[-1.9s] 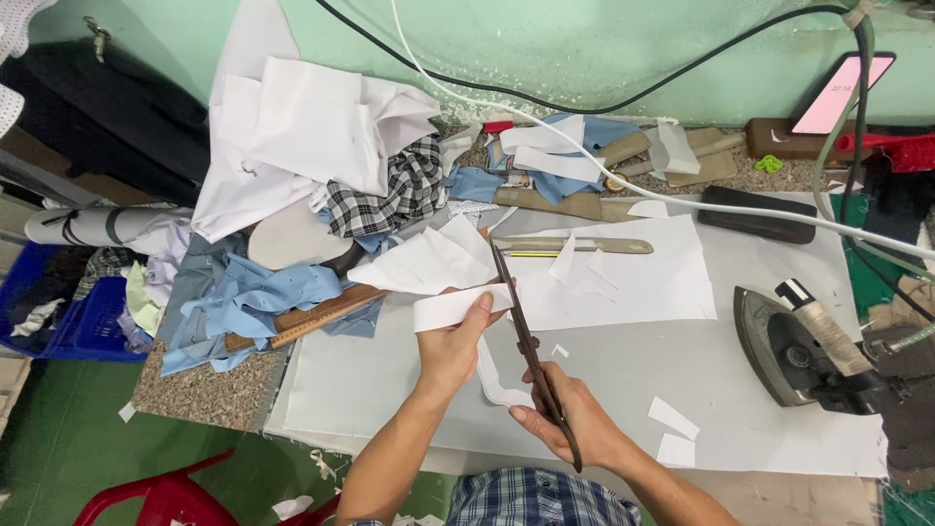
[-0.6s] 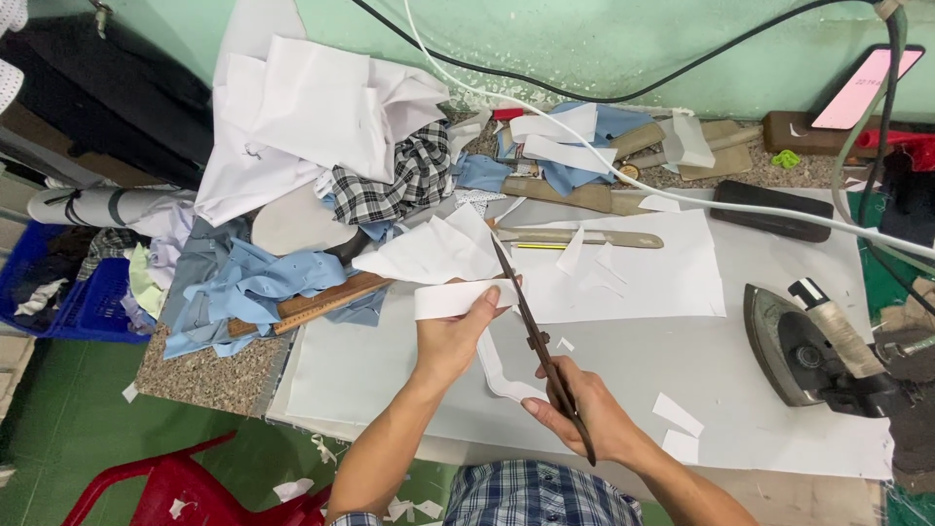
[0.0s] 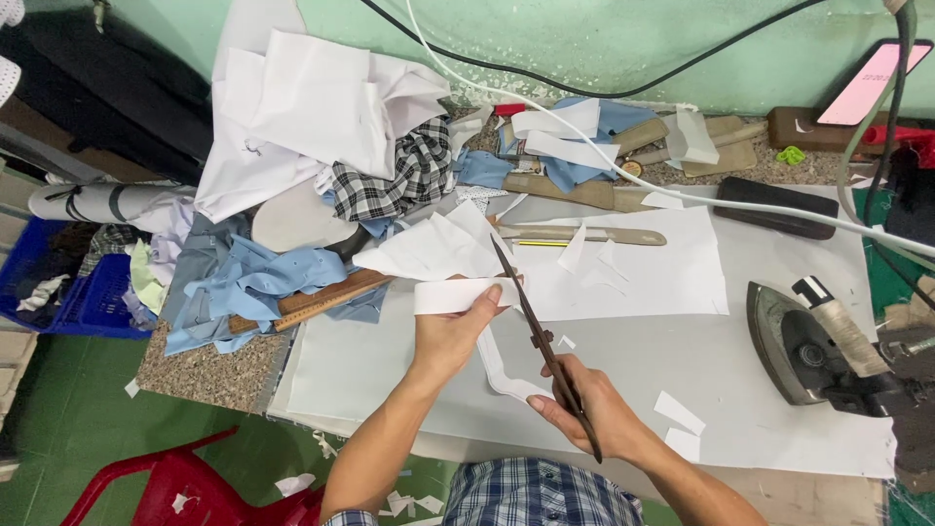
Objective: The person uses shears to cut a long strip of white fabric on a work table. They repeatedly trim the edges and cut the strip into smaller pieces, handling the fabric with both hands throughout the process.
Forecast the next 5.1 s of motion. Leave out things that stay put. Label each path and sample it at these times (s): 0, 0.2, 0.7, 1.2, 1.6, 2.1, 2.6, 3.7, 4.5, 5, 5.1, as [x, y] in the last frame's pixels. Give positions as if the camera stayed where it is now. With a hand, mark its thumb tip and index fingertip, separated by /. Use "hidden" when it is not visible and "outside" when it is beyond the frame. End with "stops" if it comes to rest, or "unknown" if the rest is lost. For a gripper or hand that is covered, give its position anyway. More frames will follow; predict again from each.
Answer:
large dark metal shears: [542, 340] [544, 340] [545, 343] [547, 345] [548, 346] [550, 348] [549, 350] [551, 354] stops
left hand: [495, 296]/[495, 287] [495, 295]/[495, 291] [493, 297]/[493, 297] [493, 299]/[493, 302] [493, 301]/[491, 301] [494, 301]/[492, 299] [489, 306]/[489, 301] [486, 312]/[486, 309] [484, 315]/[487, 301] stops
right hand: [531, 401]/[540, 380] [532, 400]/[541, 379] [538, 402]/[545, 381] [541, 402]/[549, 383] [545, 403]/[552, 384] [546, 403]/[553, 382] [547, 404]/[555, 385] [554, 407]/[562, 395] stops

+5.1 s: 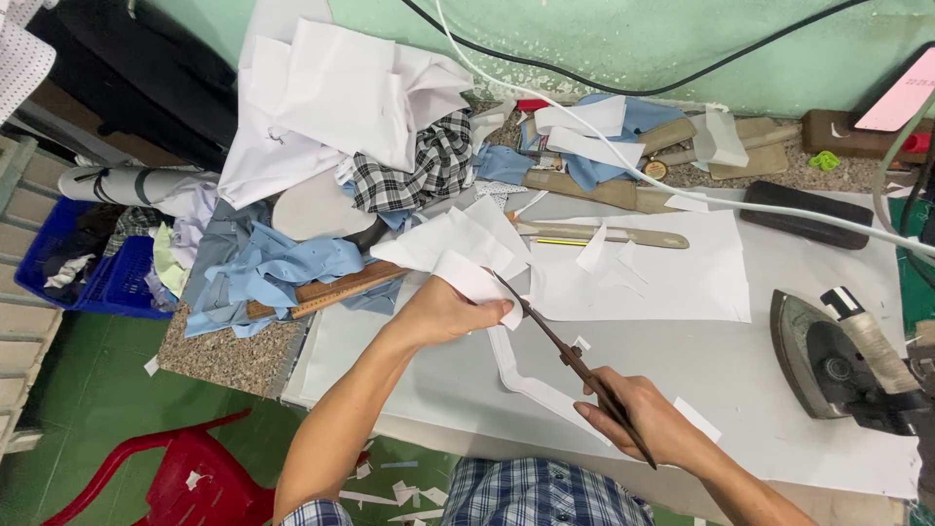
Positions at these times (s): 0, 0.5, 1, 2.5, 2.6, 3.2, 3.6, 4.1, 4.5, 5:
large dark metal shears: [570, 357] [598, 301] [624, 316] [563, 345] [560, 344] stops
white fabric strip with rounded ends: [475, 281] [498, 297] [522, 336] [535, 278] [531, 272] [527, 266] [525, 268] [527, 270] [528, 271] [532, 291]
left hand: [502, 312]/[505, 295] [529, 317]/[531, 324] [440, 274]/[456, 271] [527, 283]/[532, 286] [520, 274]/[524, 281] [519, 270]/[520, 279] [518, 273]/[520, 282] [516, 274]/[516, 283] [518, 274]/[518, 283] [520, 286]/[520, 296]
right hand: [575, 408]/[581, 399] [578, 366]/[588, 342] [582, 373]/[602, 350] [569, 440]/[548, 385] [554, 431]/[543, 374] [539, 403]/[545, 379] [535, 400]/[545, 376] [540, 397]/[547, 380] [544, 397]/[549, 381] [537, 421]/[539, 368]

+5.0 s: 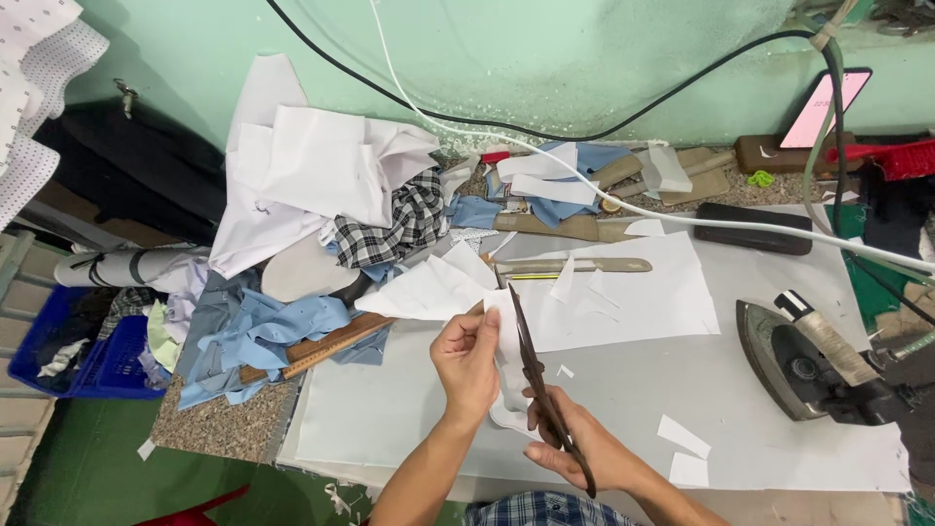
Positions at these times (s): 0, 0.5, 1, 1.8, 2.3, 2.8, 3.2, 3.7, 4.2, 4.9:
white fabric strip with rounded ends: [505, 324] [510, 329] [510, 332] [507, 336] [510, 338] [511, 342] [512, 343] [509, 344] [504, 346] [500, 349]
left hand: [494, 321]/[495, 330] [498, 326]/[497, 340] [499, 326]/[498, 339] [498, 328]/[496, 339] [499, 326]/[498, 334] [502, 331]/[501, 345] [503, 332]/[500, 345] [501, 333]/[497, 350] stops
right hand: [524, 450]/[522, 398] [515, 432]/[523, 401] [516, 431]/[523, 404] [522, 431]/[529, 408] [522, 444]/[523, 395] [517, 435]/[523, 398] [519, 432]/[526, 403] [524, 431]/[530, 405] stops

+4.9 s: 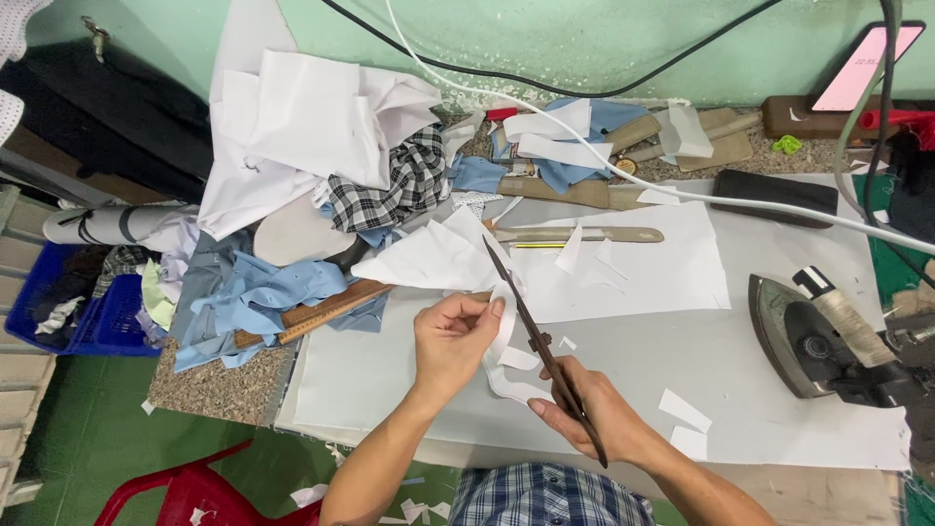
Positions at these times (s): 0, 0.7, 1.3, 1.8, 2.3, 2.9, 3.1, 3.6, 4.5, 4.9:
large dark metal shears: [541, 343] [543, 345] [545, 346] [545, 348] [545, 350] [544, 351] [544, 350] [552, 345] [737, 271] [604, 295]
white fabric strip with rounded ends: [504, 324] [501, 326] [497, 329] [492, 329] [489, 332] [484, 335] [484, 335] [488, 336] [611, 333] [574, 338]
white fabric strip with square ends: [504, 389] [504, 389] [504, 389] [504, 389] [504, 389] [504, 389] [504, 389] [504, 389] [487, 358] [422, 303]
left hand: [499, 310]/[494, 324] [499, 313]/[495, 320] [499, 311]/[494, 321] [498, 311]/[492, 320] [498, 311]/[493, 320] [495, 313]/[488, 322] [495, 313]/[487, 323] [496, 313]/[496, 315] [477, 359]/[474, 356] [612, 418]/[588, 326]
right hand: [532, 405]/[540, 382] [536, 404]/[542, 383] [540, 405]/[544, 385] [540, 406]/[545, 388] [541, 406]/[547, 392] [541, 407]/[548, 397] [542, 407]/[549, 396] [550, 405]/[556, 391] [675, 338]/[708, 308] [608, 382]/[614, 337]

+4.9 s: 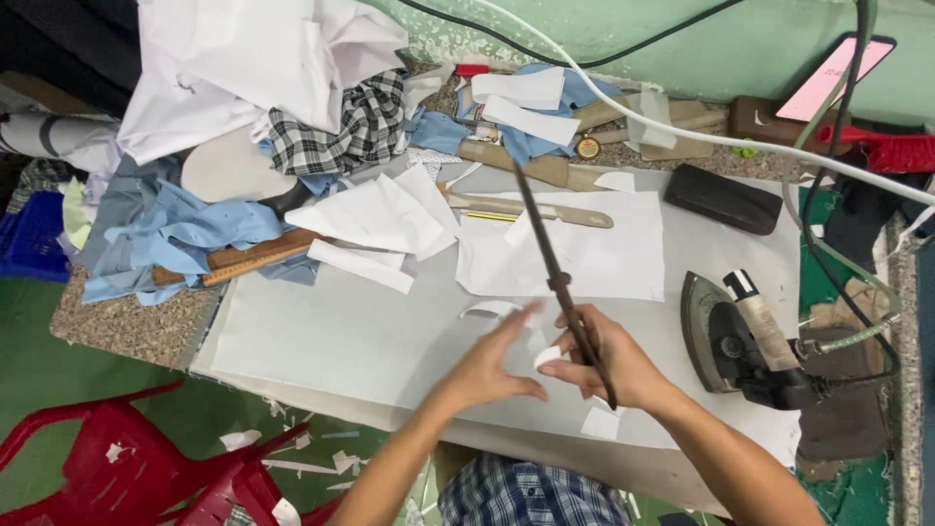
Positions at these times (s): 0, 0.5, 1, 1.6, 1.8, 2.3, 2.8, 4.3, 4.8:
large dark metal shears: [560, 282] [407, 176] [517, 304] [544, 310] [539, 310] stops
white fabric strip with rounded ends: [523, 321] [473, 333] [475, 318] [468, 319] stops
left hand: [548, 404]/[539, 310] [552, 400]/[566, 399] [389, 487]/[385, 472] [490, 370]/[485, 335] [504, 381]/[492, 340] [520, 394]/[506, 348] [518, 394]/[506, 348] [503, 382]/[487, 339] [521, 399]/[505, 355]
right hand: [549, 370]/[563, 325] [409, 240]/[424, 203] [526, 344]/[534, 322] [543, 351]/[556, 341] [539, 351]/[554, 343] [534, 353]/[551, 342] [528, 351]/[549, 338] [515, 354]/[550, 335] [515, 353]/[551, 335]

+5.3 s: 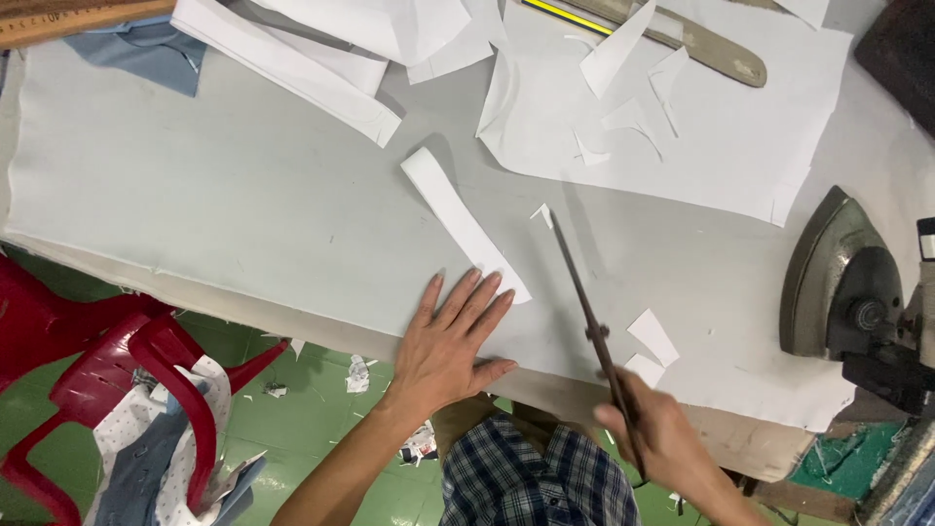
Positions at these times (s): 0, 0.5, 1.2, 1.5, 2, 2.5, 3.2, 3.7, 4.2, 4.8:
large dark metal shears: [596, 333] [586, 412] [575, 392] [576, 392] [577, 396] [576, 395] [584, 391] [579, 384] [582, 383] [584, 376]
right hand: [600, 410]/[595, 383] [611, 486]/[593, 471] [588, 460]/[579, 448] [589, 461]/[585, 455] [592, 462]/[580, 450] [589, 462]/[582, 453] [602, 459]/[601, 459] [591, 450]/[593, 445] [591, 447]/[599, 450] [596, 444]/[603, 444]

